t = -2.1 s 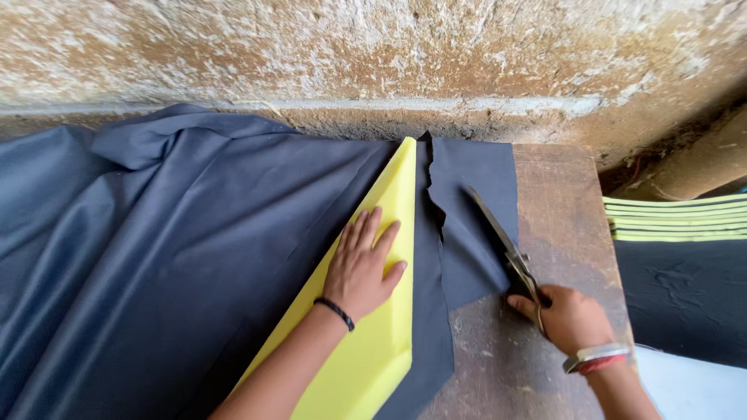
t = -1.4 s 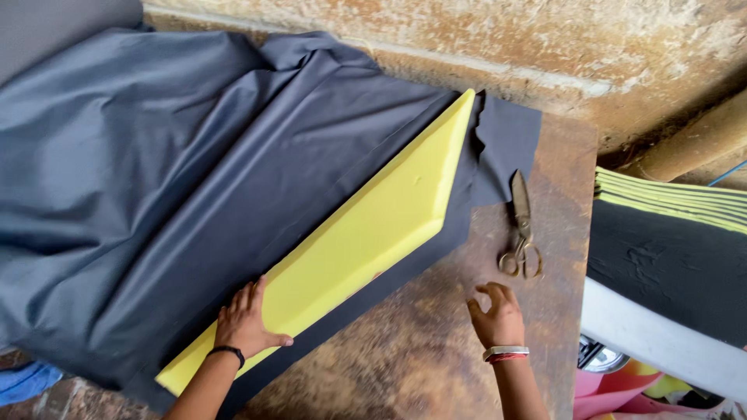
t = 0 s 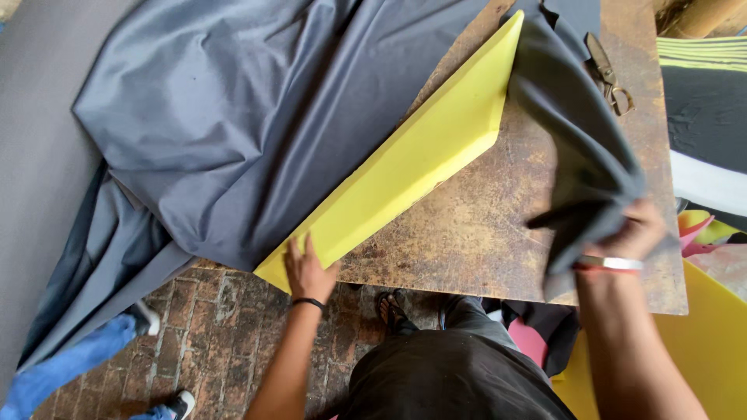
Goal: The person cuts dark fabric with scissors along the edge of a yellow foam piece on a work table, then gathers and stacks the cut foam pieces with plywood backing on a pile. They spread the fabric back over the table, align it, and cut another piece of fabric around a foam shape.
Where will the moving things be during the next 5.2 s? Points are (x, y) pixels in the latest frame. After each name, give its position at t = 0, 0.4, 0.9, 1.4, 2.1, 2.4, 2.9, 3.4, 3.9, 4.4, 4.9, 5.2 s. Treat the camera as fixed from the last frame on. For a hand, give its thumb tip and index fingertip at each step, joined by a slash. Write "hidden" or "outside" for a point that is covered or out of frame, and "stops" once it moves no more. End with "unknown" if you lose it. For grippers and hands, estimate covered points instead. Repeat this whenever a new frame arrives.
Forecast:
cut piece of dark fabric: (589, 163) (360, 167) (327, 156) (346, 43) (372, 155) (385, 164) (389, 162) (375, 178) (376, 167) (395, 163) (400, 195) (338, 186)
tapered yellow foam panel: (409, 163) (391, 133) (391, 133) (391, 133) (391, 133) hidden hidden hidden hidden hidden hidden hidden
left hand: (341, 259)/(307, 229) (273, 237)/(345, 189) (151, 204)/(152, 187) (132, 151)/(136, 138) (211, 283)/(207, 287) (254, 301)/(241, 306) (228, 283)/(238, 290) (234, 285)/(244, 300) (278, 271)/(263, 256) (308, 288)/(280, 260) (306, 277)/(312, 302) (255, 314)/(270, 334)
right hand: (622, 201)/(609, 171) (395, 202)/(396, 192) (509, 50)/(500, 47) outside (512, 61)/(520, 48) (502, 80)/(510, 72) (478, 122)/(481, 115) (501, 112)/(499, 107) (495, 121)/(492, 116) (411, 195)/(410, 199) (416, 193)/(418, 204) (357, 193)/(351, 193)

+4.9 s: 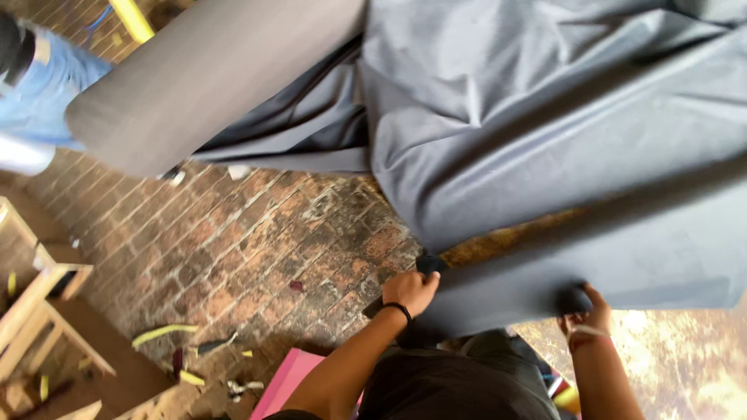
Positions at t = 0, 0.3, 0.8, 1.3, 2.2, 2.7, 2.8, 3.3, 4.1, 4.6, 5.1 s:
cut piece of dark fabric: (584, 274) (548, 217) (296, 154) (101, 250) outside (39, 142) (54, 108) outside outside outside outside
left hand: (437, 274)/(422, 295) (380, 274)/(378, 297) (231, 360)/(252, 362) (137, 419)/(174, 411) outside/(41, 341) outside/(29, 251) (2, 212)/(34, 222) (19, 64)/(47, 85) outside outside outside
right hand: (591, 279)/(578, 288) (550, 245)/(536, 236) (291, 208)/(310, 193) (94, 298)/(107, 291) (20, 313)/(39, 304) outside/(9, 213) outside/(11, 184) (26, 59)/(54, 53) outside outside outside

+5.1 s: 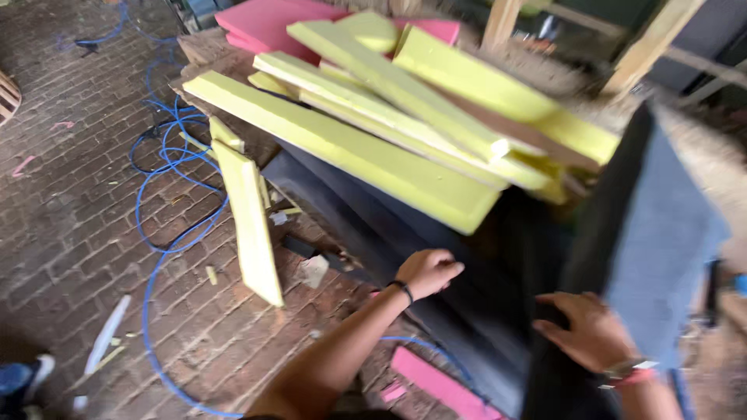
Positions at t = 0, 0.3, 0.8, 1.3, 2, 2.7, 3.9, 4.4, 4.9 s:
foam and plywood panel with handwriting: (403, 87) (403, 87) (375, 71) (431, 91) (446, 79) (485, 56) (382, 90) (380, 85) (373, 73)
long foam and plywood panel: (531, 138) (531, 138) (531, 138) (531, 138) (388, 101) (432, 105) (472, 93) stops
short tapered foam and plywood panel: (508, 91) (508, 91) (508, 91) (508, 91) (508, 91) (508, 91) (492, 99) (442, 44) (443, 52)
left hand: (463, 268)/(454, 275) (401, 219)/(399, 227) (367, 174)/(365, 185) (391, 115)/(387, 118) (398, 128)/(401, 119) (423, 103)/(429, 101) (364, 97)/(355, 105) (370, 101)/(368, 110) (372, 93)/(367, 106)
right hand: (534, 324)/(542, 296) (475, 272)/(489, 253) (446, 166)/(464, 120) (495, 159)/(489, 154) (506, 128)/(525, 134) (559, 144)/(573, 149) (492, 114)/(508, 102) (399, 79)/(402, 69) (404, 101)/(399, 93)

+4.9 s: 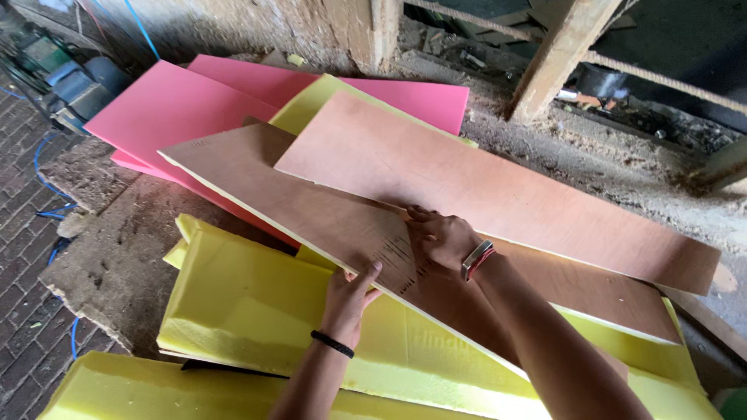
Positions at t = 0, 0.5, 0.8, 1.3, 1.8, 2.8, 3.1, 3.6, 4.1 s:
foam and plywood panel with handwriting: (373, 239) (371, 244) (373, 243) (367, 236) (472, 281) (619, 352) (617, 341) (644, 364) (660, 338)
short tapered foam and plywood panel: (490, 198) (482, 198) (483, 199) (461, 418) stops
pointed foam and plywood panel with printed lettering: (409, 338) (409, 338) (409, 338) (409, 338) (423, 382) (415, 278) (415, 278) (430, 274) (417, 283)
pointed foam and plywood panel: hidden hidden hidden hidden hidden (380, 344) (382, 339) (386, 362) (386, 362)
left hand: (376, 264)/(367, 264) (379, 264)/(368, 259) (381, 262)/(364, 259) (379, 265)/(370, 256) (402, 392)/(406, 338) (412, 388)/(416, 332) (413, 375)/(418, 333) (408, 231)/(403, 181) (395, 238)/(362, 213)
right hand: (420, 239)/(407, 222) (413, 240)/(407, 222) (413, 238)/(409, 223) (410, 260)/(416, 211) (540, 345)/(553, 316) outside outside outside outside

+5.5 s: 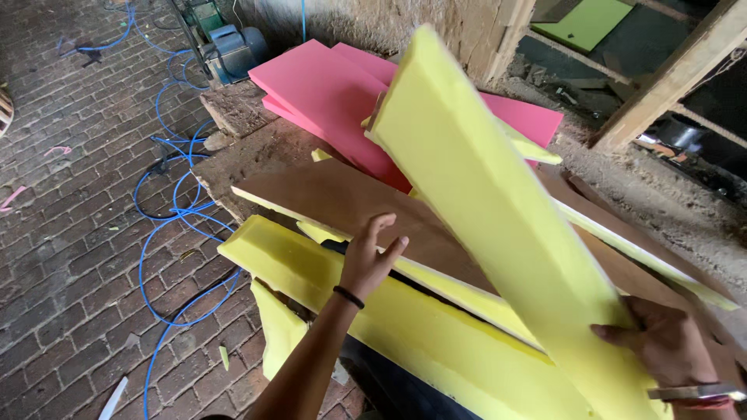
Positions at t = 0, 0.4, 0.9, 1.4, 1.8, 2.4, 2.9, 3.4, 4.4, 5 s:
foam and plywood panel with handwriting: (514, 228) (471, 270) (478, 269) (477, 280) (581, 353) outside outside outside outside outside
pointed foam and plywood panel with printed lettering: (420, 233) (382, 204) (360, 232) (366, 245) (469, 238) outside outside outside outside outside
pointed foam and plywood panel: (455, 292) (455, 292) (455, 292) (455, 292) (455, 292) (455, 292) (455, 292) (465, 295) (472, 311) (493, 317)
long square-ended foam and plywood panel: (420, 338) (420, 338) (420, 338) (420, 338) (420, 338) (427, 321) (470, 319) outside outside outside
left hand: (400, 234)/(391, 214) (361, 248)/(341, 231) (407, 253)/(376, 252) (402, 239)/(380, 247) (507, 304)/(457, 252) (503, 373)/(530, 355) (499, 294)/(534, 300) (477, 338)/(511, 312) (482, 363)/(489, 341) outside/(477, 397)
right hand: (599, 328)/(606, 308) (543, 314)/(526, 297) (500, 263)/(494, 248) (471, 272)/(502, 265) (594, 406)/(604, 375) outside outside outside outside outside

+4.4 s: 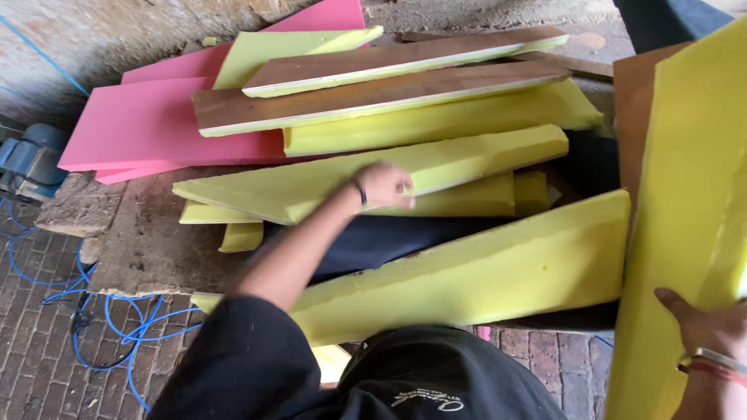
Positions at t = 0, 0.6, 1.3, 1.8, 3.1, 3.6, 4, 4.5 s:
foam and plywood panel with handwriting: (694, 222) (708, 217) (717, 217) (693, 234) (707, 224) (682, 233) (680, 236) (670, 233)
long foam and plywood panel: (379, 93) (379, 93) (368, 106) (362, 109) hidden hidden hidden hidden
pointed foam and plywood panel with printed lettering: (633, 123) (631, 100) (631, 118) (635, 130) (637, 129) (627, 131) (624, 127) (621, 138)
pointed foam and plywood panel: (373, 175) (385, 164) (385, 164) (385, 164) (385, 164) (380, 177) (374, 107) (374, 107)
long square-ended foam and plywood panel: (432, 278) (419, 262) (392, 215) (392, 215) (392, 215) (392, 215) (392, 215) (371, 100)
left hand: (414, 206)/(409, 189) (449, 266)/(423, 228) (381, 160)/(393, 121) (384, 151)/(407, 117) (395, 172)/(392, 154) (387, 209)/(417, 161) (387, 169)/(386, 142) (322, 107)/(320, 71)
right hand: (663, 294)/(718, 295) (660, 291)/outside (676, 316)/(742, 349) (642, 306)/(718, 338) (652, 308)/(686, 319) (638, 292)/(719, 321) (636, 287)/(721, 312) (638, 287)/(717, 307)

